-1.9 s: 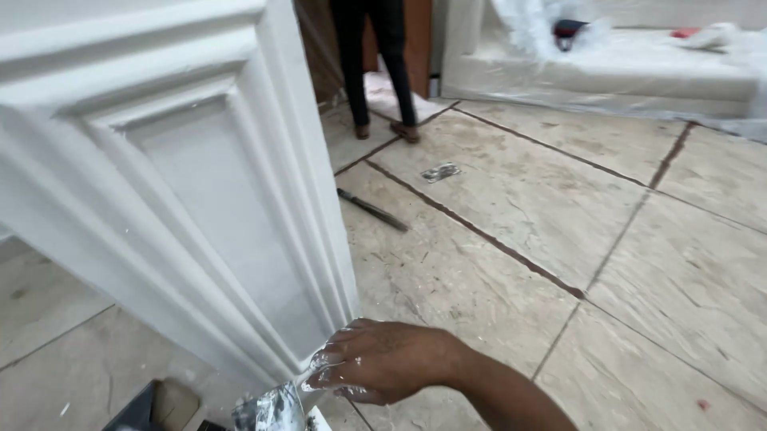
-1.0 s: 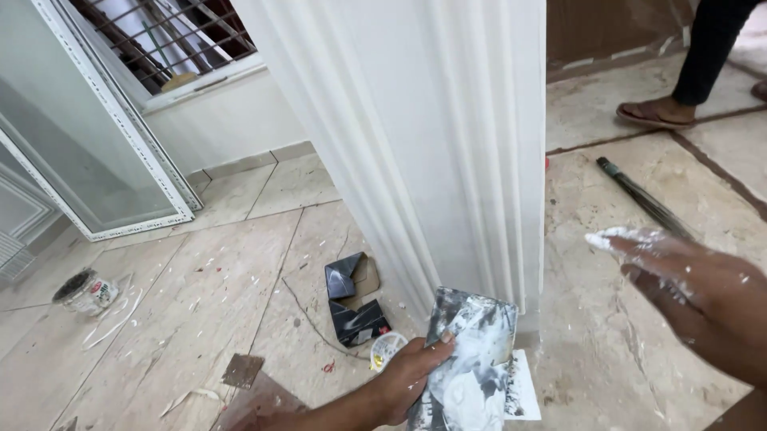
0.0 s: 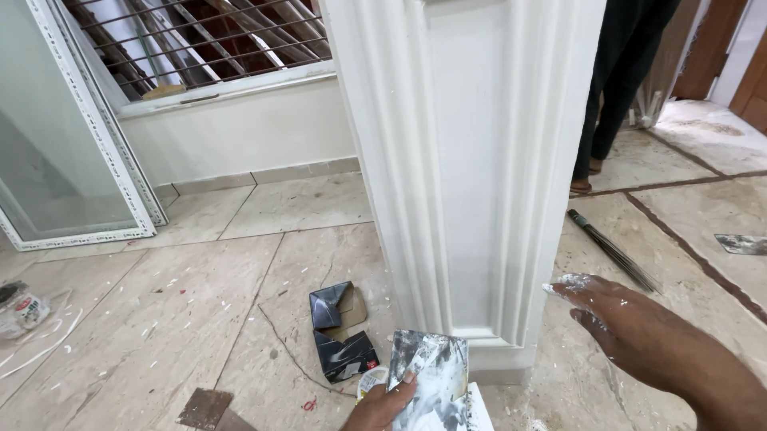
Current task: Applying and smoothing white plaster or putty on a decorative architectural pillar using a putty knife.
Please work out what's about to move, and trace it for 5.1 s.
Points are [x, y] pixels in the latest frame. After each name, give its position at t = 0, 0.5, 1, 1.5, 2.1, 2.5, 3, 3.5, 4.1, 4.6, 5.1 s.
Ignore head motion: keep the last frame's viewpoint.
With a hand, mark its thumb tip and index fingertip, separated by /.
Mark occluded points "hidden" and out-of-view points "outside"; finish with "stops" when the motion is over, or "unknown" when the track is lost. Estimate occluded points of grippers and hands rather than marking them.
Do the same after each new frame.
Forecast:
large metal plate with white putty: [428, 389] [438, 368] [412, 357] [405, 361] [390, 364] [390, 365] [396, 359] [408, 353] [404, 353] [368, 380] [367, 384]
small flat putty knife blade: [478, 409] [485, 385] [451, 375] [445, 369] [428, 367] [429, 371] [434, 365] [449, 370] [448, 368] [413, 362] [411, 365]
left hand: [408, 371]/[423, 378] [419, 352]/[432, 371] [398, 341]/[402, 367] [384, 340]/[402, 362] [375, 333]/[399, 354] [377, 338]/[385, 371] [379, 333]/[392, 363] [389, 332]/[411, 354] [378, 336]/[398, 354] [352, 338]/[381, 350] [347, 340]/[372, 349]
right hand: [577, 317]/[564, 297] [522, 156]/[501, 177] [483, 21]/[475, 36] [434, 18]/[431, 32] [371, 101]/[380, 71] [420, 72]/[428, 73] [407, 26]/[406, 37] [354, 76]/[367, 52] [486, 282]/[506, 270] [530, 319]/[548, 283] [530, 339]/[537, 297]

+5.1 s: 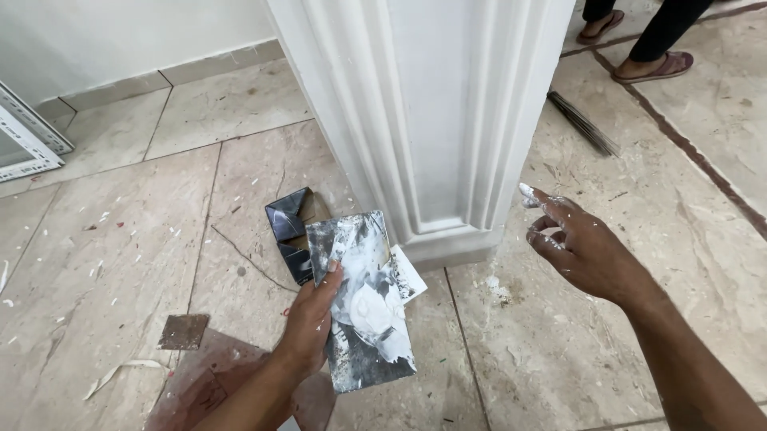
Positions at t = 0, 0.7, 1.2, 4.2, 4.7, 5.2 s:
large metal plate with white putty: [362, 302] [377, 306] [343, 287] [359, 270] [368, 283] [351, 274]
small flat putty knife blade: [406, 277] [424, 285] [380, 255] [489, 242] [475, 256] [473, 259]
left hand: [334, 263]/[362, 266] [353, 269]/[378, 271] [316, 258]/[345, 258] [327, 261]/[350, 259] [331, 247]/[368, 247] [314, 246]/[349, 239]
right hand: [527, 234]/[533, 190] [511, 252]/[509, 221] [511, 269]/[504, 234] [487, 238]/[480, 211] [475, 254]/[468, 233] [471, 258]/[468, 235]

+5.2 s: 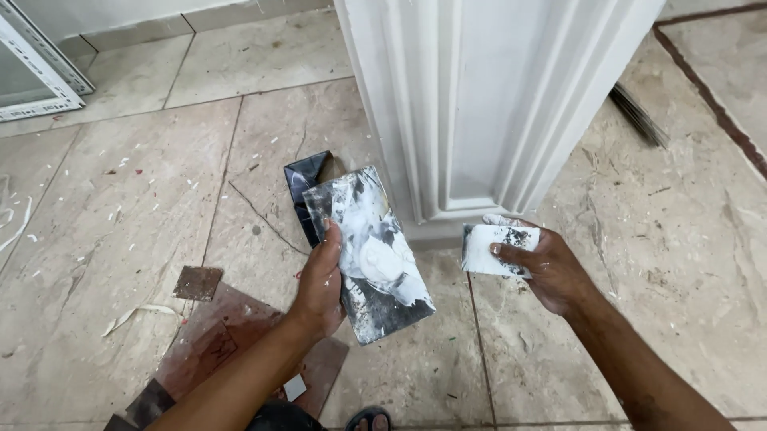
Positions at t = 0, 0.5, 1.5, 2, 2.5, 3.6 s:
large metal plate with white putty: [368, 255] [351, 246] [406, 327] [411, 352] [357, 384] [390, 369]
small flat putty knife blade: [499, 250] [508, 256] [473, 344] outside outside outside
left hand: [332, 224]/[368, 218] [311, 220]/[345, 210] [400, 297]/[412, 313] [407, 323]/[412, 334] [346, 356]/[342, 355] [380, 334]/[394, 354]
right hand: [497, 250]/[496, 223] [507, 255]/[504, 236] [470, 345]/[466, 340] outside outside outside/[563, 426]

